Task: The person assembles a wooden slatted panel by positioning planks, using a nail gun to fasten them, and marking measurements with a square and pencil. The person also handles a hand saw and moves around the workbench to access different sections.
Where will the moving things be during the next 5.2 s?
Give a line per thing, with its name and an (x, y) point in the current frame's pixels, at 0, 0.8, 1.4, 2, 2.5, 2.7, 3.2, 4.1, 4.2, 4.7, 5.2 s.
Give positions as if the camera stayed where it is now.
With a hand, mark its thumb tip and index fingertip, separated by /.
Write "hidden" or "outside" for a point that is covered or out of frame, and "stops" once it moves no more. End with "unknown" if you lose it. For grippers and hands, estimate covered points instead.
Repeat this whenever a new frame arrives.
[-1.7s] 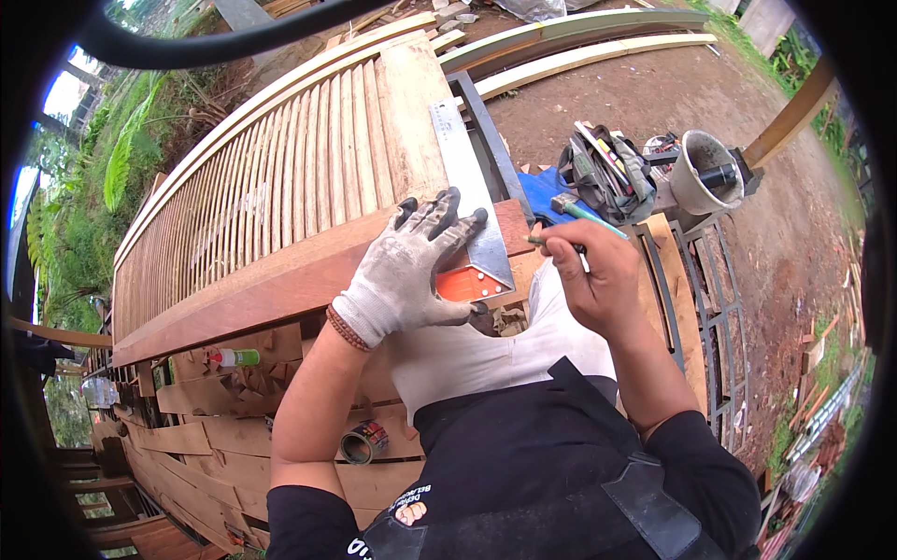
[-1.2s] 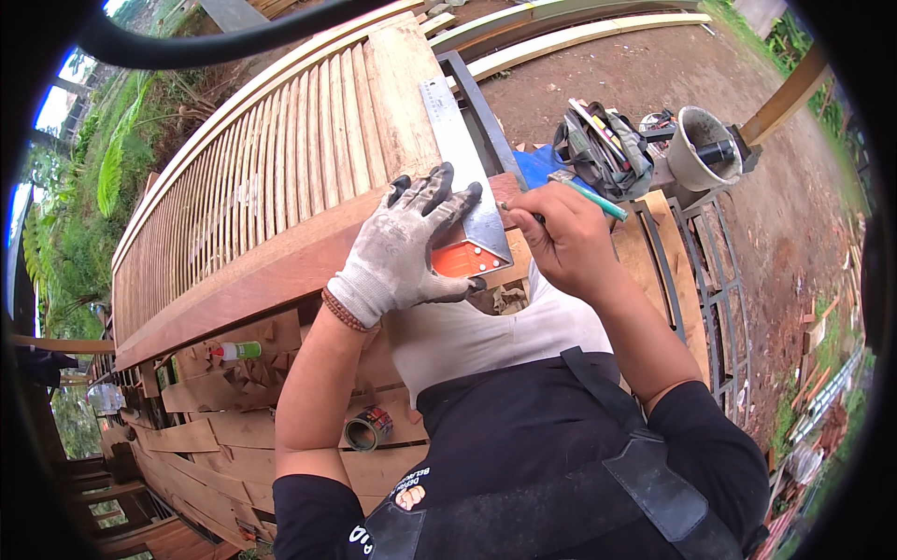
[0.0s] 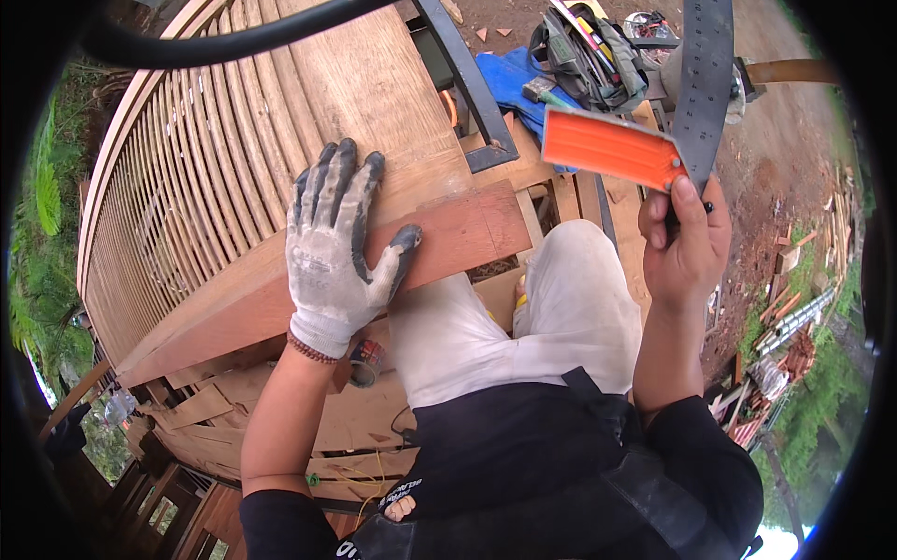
steel try square with orange handle: (697, 126) (355, 18) outside outside stops
dark pencil: (690, 214) outside outside outside outside outside outside outside outside outside outside
left hand: (405, 231)/(377, 161) (432, 254)/(397, 184) outside outside outside outside outside stops
right hand: (681, 182)/(662, 163) (542, 0)/outside outside outside outside outside outside (360, 5)/outside (357, 3)/outside (365, 6)/outside (366, 3)/outside

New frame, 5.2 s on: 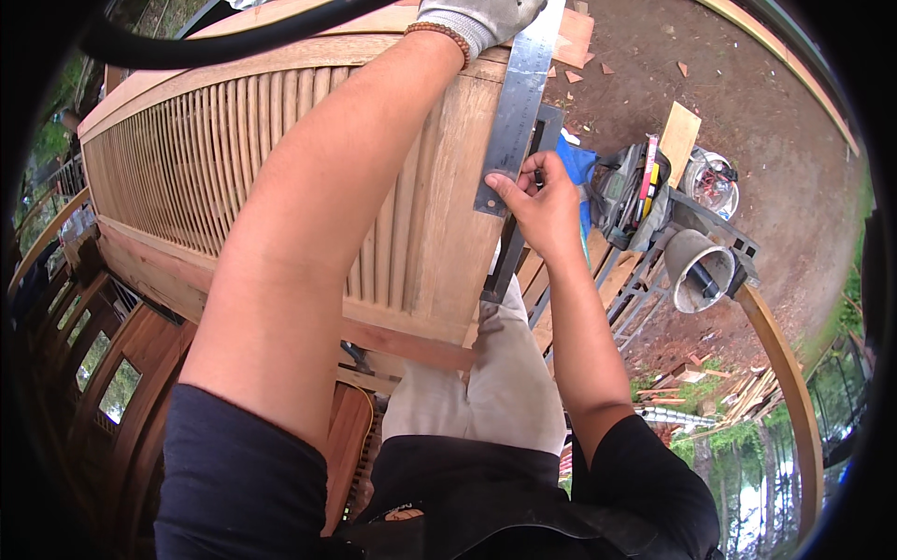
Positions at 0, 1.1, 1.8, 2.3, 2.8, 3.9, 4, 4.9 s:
steel try square with orange handle: (527, 70) (530, 79) (527, 64) (527, 65) (527, 65) (523, 64) (520, 65) (471, 175)
dark pencil: (538, 176) (546, 176) (614, 128) (625, 47) (591, 42) (535, 172) (532, 190) (589, 195)
left hand: outside outside outside outside outside outside outside (402, 171)/(407, 147)
right hand: (490, 181)/(525, 177) (498, 181)/(527, 177) (601, 123)/(588, 109) (629, 42)/(618, 35) (581, 43)/(582, 28) (536, 184)/(541, 161) (513, 192)/(526, 167) (570, 243)/(584, 205)

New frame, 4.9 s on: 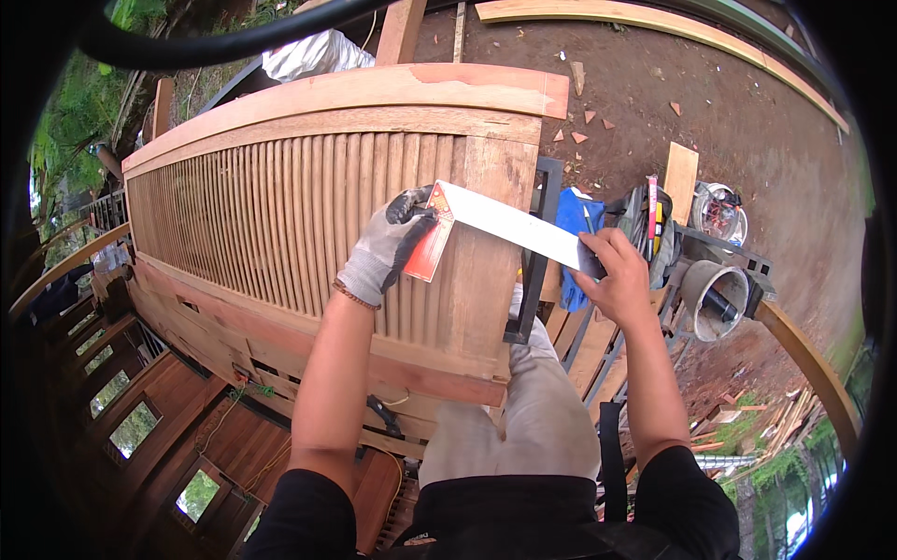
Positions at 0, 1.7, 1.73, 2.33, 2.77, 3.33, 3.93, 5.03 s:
steel try square with orange handle: (491, 217) (545, 102) (548, 98) (562, 91) (565, 85) stops
dark pencil: (589, 224) hidden hidden (578, 55) (587, 109) hidden hidden hidden
left hand: (435, 215)/(438, 199) (510, 185)/(509, 141) (513, 186)/(512, 141) (531, 177)/(535, 129) (532, 173)/(535, 126) (538, 172)/(535, 126) (543, 177)/(534, 126) (545, 178)/(533, 125)
right hand: (579, 269)/(585, 233) (580, 71)/(564, 67) (581, 71)/(565, 67) (601, 60)/(585, 55) (587, 113)/(585, 118) (560, 156)/(556, 159) stops

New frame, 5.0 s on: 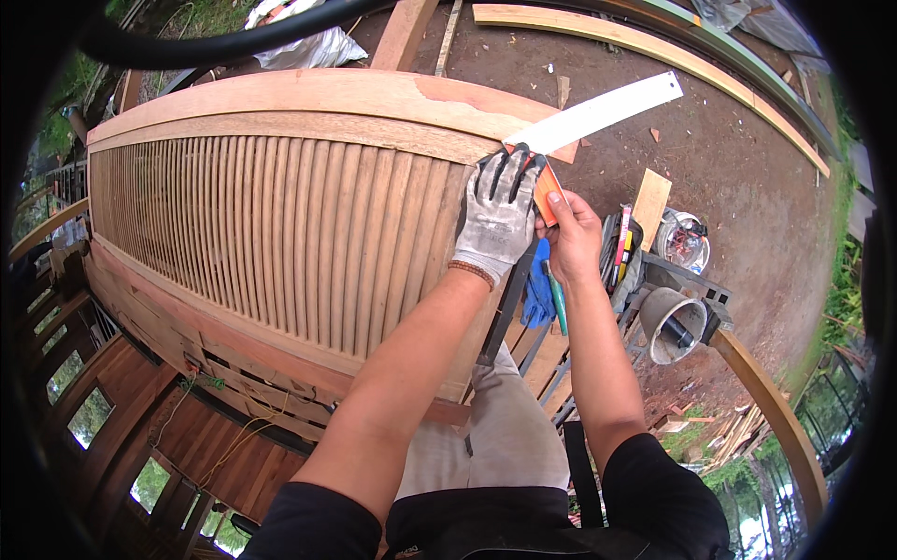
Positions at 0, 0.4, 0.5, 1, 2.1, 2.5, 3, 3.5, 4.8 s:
steel try square with orange handle: (575, 122) (575, 122) (574, 123) (604, 110) (586, 121) (594, 129) (369, 427) (305, 458) (274, 407)
dark pencil: hidden (583, 197) (618, 199) (534, 116) (571, 184) hidden hidden hidden hidden
left hand: (535, 213)/(534, 160) (530, 206)/(535, 160) (530, 206)/(535, 162) (533, 205)/(534, 165) (527, 203)/(533, 160) (479, 232)/(478, 189) (382, 471)/(395, 443) (343, 481)/(336, 468) (322, 426)/(311, 408)
right hand: (552, 194)/(544, 193) (573, 199)/(577, 184) (599, 193)/(606, 175) (526, 111)/(522, 119) (570, 181)/(574, 169) (551, 226)/(554, 223) (407, 466)/(408, 457) (395, 472)/(398, 460) (475, 412)/(471, 409)

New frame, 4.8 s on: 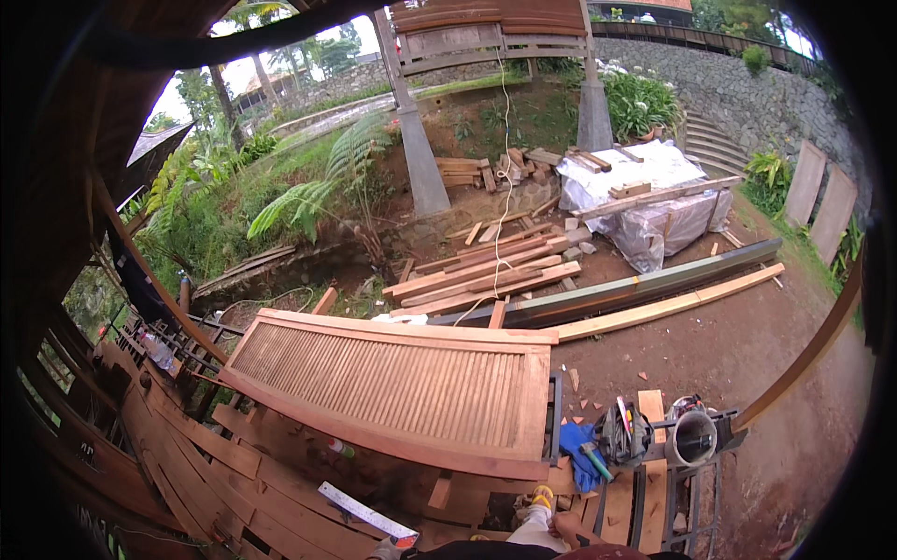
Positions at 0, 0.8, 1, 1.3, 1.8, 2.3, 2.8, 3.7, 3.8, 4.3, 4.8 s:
steel try square with orange handle: (374, 518) (404, 508) (423, 497) (464, 494) (504, 470) (507, 462) stops
left hand: (416, 540)/(405, 534) (440, 538)/(427, 531) (456, 533)/(442, 526) (493, 529)/(477, 522) (516, 508)/(505, 482) (512, 506)/(518, 475) stops
right hand: (553, 519)/(549, 520) (550, 524)/(547, 528) (529, 530)/(526, 531) (505, 524)/(502, 527) (523, 494)/(521, 494) stops

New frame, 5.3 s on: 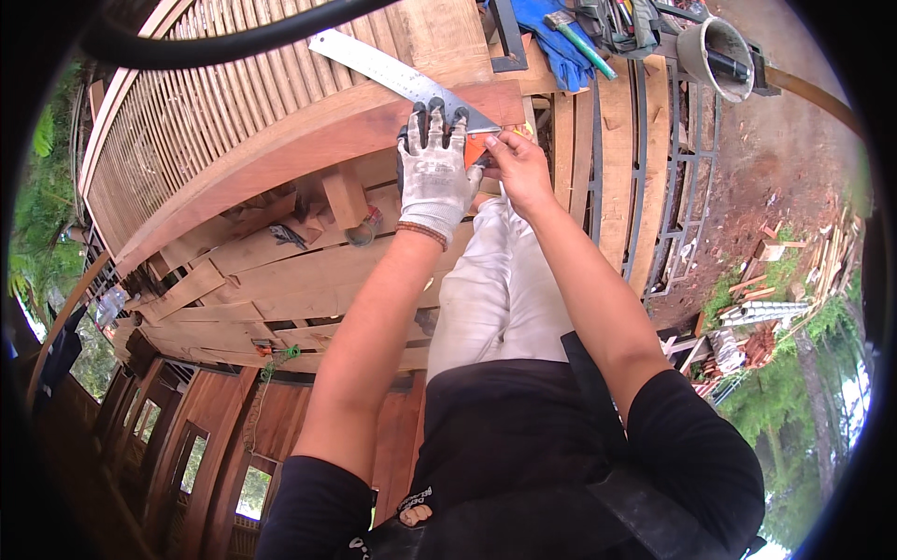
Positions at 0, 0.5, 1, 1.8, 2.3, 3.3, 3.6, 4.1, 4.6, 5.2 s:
steel try square with orange handle: (421, 90) (415, 94) (412, 92) (418, 97) (413, 94) (413, 94) (424, 88) (400, 83) (315, 373) (302, 434)
dark pencil: hidden hidden (475, 103) (503, 121) (473, 103) (532, 131) (550, 141) (539, 156) (300, 323) (238, 391)
left hand: (475, 163)/(459, 113) (477, 161)/(461, 119) (481, 160)/(465, 117) (492, 164)/(466, 125) (489, 161)/(469, 126) (490, 160)/(469, 124) (496, 159)/(484, 128) (465, 160)/(420, 112) (363, 392)/(330, 382) (325, 436)/(311, 438)
right hand: (487, 136)/(481, 142) (485, 138)/(480, 145) (493, 120)/(481, 98) (525, 129)/(513, 118) (490, 109)/(476, 104) (503, 124)/(494, 118) (562, 148)/(550, 136) (570, 164)/(550, 155) (310, 336)/(296, 317) (231, 392)/(234, 388)

